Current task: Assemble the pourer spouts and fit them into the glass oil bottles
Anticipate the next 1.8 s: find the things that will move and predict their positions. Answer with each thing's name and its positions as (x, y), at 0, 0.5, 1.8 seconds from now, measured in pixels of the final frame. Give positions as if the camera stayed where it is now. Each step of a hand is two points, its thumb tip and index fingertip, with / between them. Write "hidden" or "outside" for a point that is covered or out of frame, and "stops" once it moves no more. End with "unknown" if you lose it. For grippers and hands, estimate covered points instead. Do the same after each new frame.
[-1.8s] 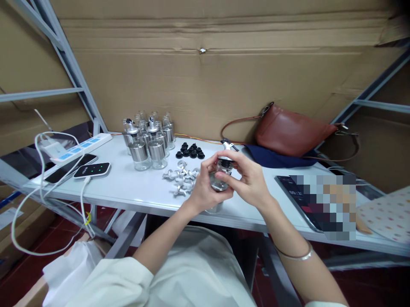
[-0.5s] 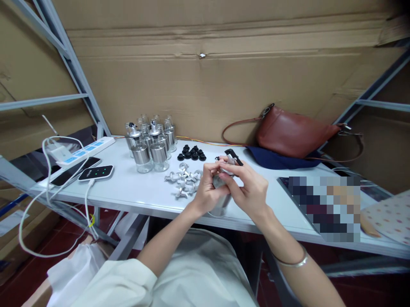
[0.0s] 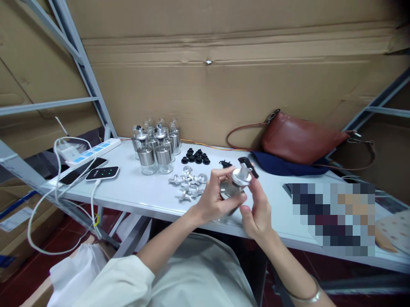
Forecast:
glass oil bottle with steel sleeve and spout: (229, 194) (119, 141) (133, 152)
left hand: (246, 196)/(233, 170) (117, 121)/(95, 115) (150, 154)/(121, 132)
right hand: (240, 202)/(251, 177) (232, 198)/(234, 177) (208, 214)/(204, 192)

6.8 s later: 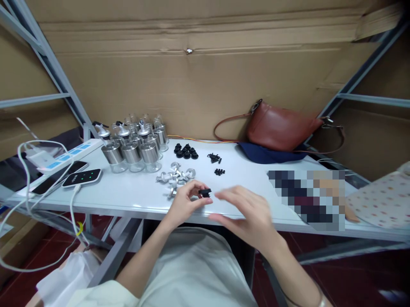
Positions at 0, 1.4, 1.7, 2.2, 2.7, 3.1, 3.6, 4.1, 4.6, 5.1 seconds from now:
left hand: (212, 200)/(204, 193) (208, 192)/(206, 188) (210, 198)/(209, 187) (210, 197)/(205, 193) (209, 198)/(206, 196) (208, 199)/(207, 195) (210, 201)/(205, 185) (209, 197)/(205, 186) (210, 198)/(205, 187) (211, 202)/(205, 192)

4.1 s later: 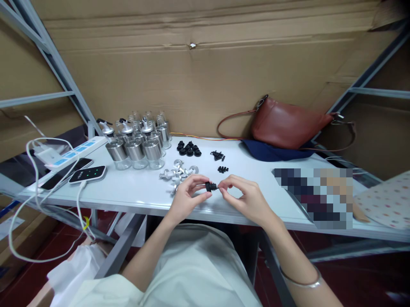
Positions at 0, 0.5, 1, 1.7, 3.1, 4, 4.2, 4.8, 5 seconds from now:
black ribbed stopper: (211, 186) (211, 188) (211, 191) (212, 189) (218, 190) (217, 182) (218, 184) (222, 191) (222, 191)
silver pourer spout: hidden hidden hidden hidden hidden (207, 182) (213, 180) (217, 184) (220, 186)
left hand: (212, 194)/(208, 183) (213, 195)/(208, 184) (214, 199)/(209, 189) (213, 197)/(207, 184) (203, 176)/(205, 171) (209, 187)/(212, 180) (210, 189)/(214, 182) (215, 191)/(217, 181) (215, 191)/(217, 189)
right hand: (222, 188)/(221, 193) (220, 187)/(219, 191) (218, 190)/(218, 194) (218, 189)/(218, 194) (216, 193)/(219, 193) (216, 184)/(214, 182) (218, 183)/(213, 175) (224, 180)/(217, 177) (224, 179)/(219, 180)

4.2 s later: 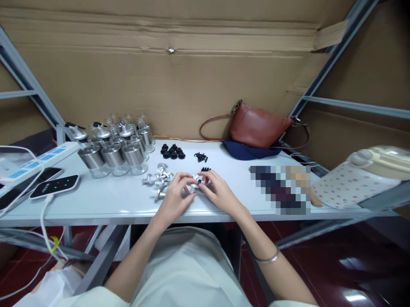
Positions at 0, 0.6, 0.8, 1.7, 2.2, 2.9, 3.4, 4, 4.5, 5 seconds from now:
silver pourer spout: (195, 182) (199, 185) (202, 188) (196, 186) (193, 192) (196, 186) (198, 186) stops
left hand: (193, 191)/(197, 184) (198, 192)/(199, 182) (197, 193)/(200, 190) (198, 196)/(200, 188) (198, 198)/(199, 190) (197, 197)/(197, 181) (199, 200)/(198, 180) (199, 197)/(201, 180) (202, 199)/(205, 181) (200, 195)/(201, 179)
right hand: (200, 184)/(196, 177) (206, 181)/(199, 179) (206, 180)/(201, 182) (210, 177)/(207, 180) (209, 180)/(204, 172) (208, 177)/(205, 177) (205, 181)/(208, 181) (207, 181)/(207, 179) (207, 182)/(207, 182) (206, 179)/(200, 180)

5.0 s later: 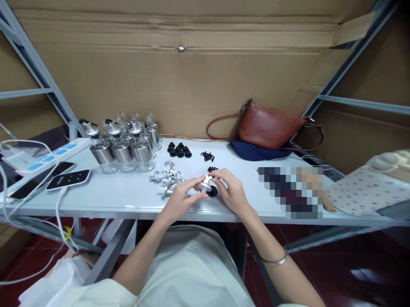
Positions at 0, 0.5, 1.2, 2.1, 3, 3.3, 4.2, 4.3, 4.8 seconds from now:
silver pourer spout: (207, 183) (208, 186) (209, 185) (209, 188) (210, 185) (209, 186) (228, 166) stops
left hand: (207, 194)/(208, 177) (208, 197)/(209, 181) (209, 199)/(212, 179) (209, 200)/(210, 183) (209, 198)/(211, 181) (210, 199)/(212, 182) (190, 166)/(194, 163) (184, 153)/(189, 150) (189, 155)/(187, 153)
right hand: (214, 178)/(207, 179) (215, 182)/(210, 187) (216, 177)/(223, 191) (217, 179)/(216, 189) (217, 178)/(219, 190) (217, 177)/(224, 192) (233, 168)/(230, 168) (231, 168)/(232, 167) (228, 171)/(231, 167)

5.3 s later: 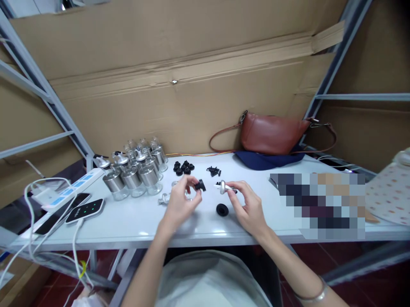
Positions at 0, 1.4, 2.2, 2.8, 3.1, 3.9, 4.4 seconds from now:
silver pourer spout: (223, 187) (205, 204) (218, 204) (211, 195) (210, 194) (209, 199) (211, 198)
black ribbed stopper: (200, 185) (196, 202) (213, 207) (210, 201) (209, 201) (209, 207) (211, 205)
left hand: (197, 189)/(197, 183) (198, 208)/(195, 200) (213, 215)/(214, 205) (208, 204)/(206, 198) (208, 204)/(206, 198) (206, 215)/(206, 202) (209, 212)/(208, 204)
right hand: (230, 192)/(226, 189) (212, 206)/(207, 204) (220, 195)/(218, 203) (218, 196)/(212, 193) (214, 204)/(210, 196) (216, 212)/(212, 203) (218, 211)/(214, 203)

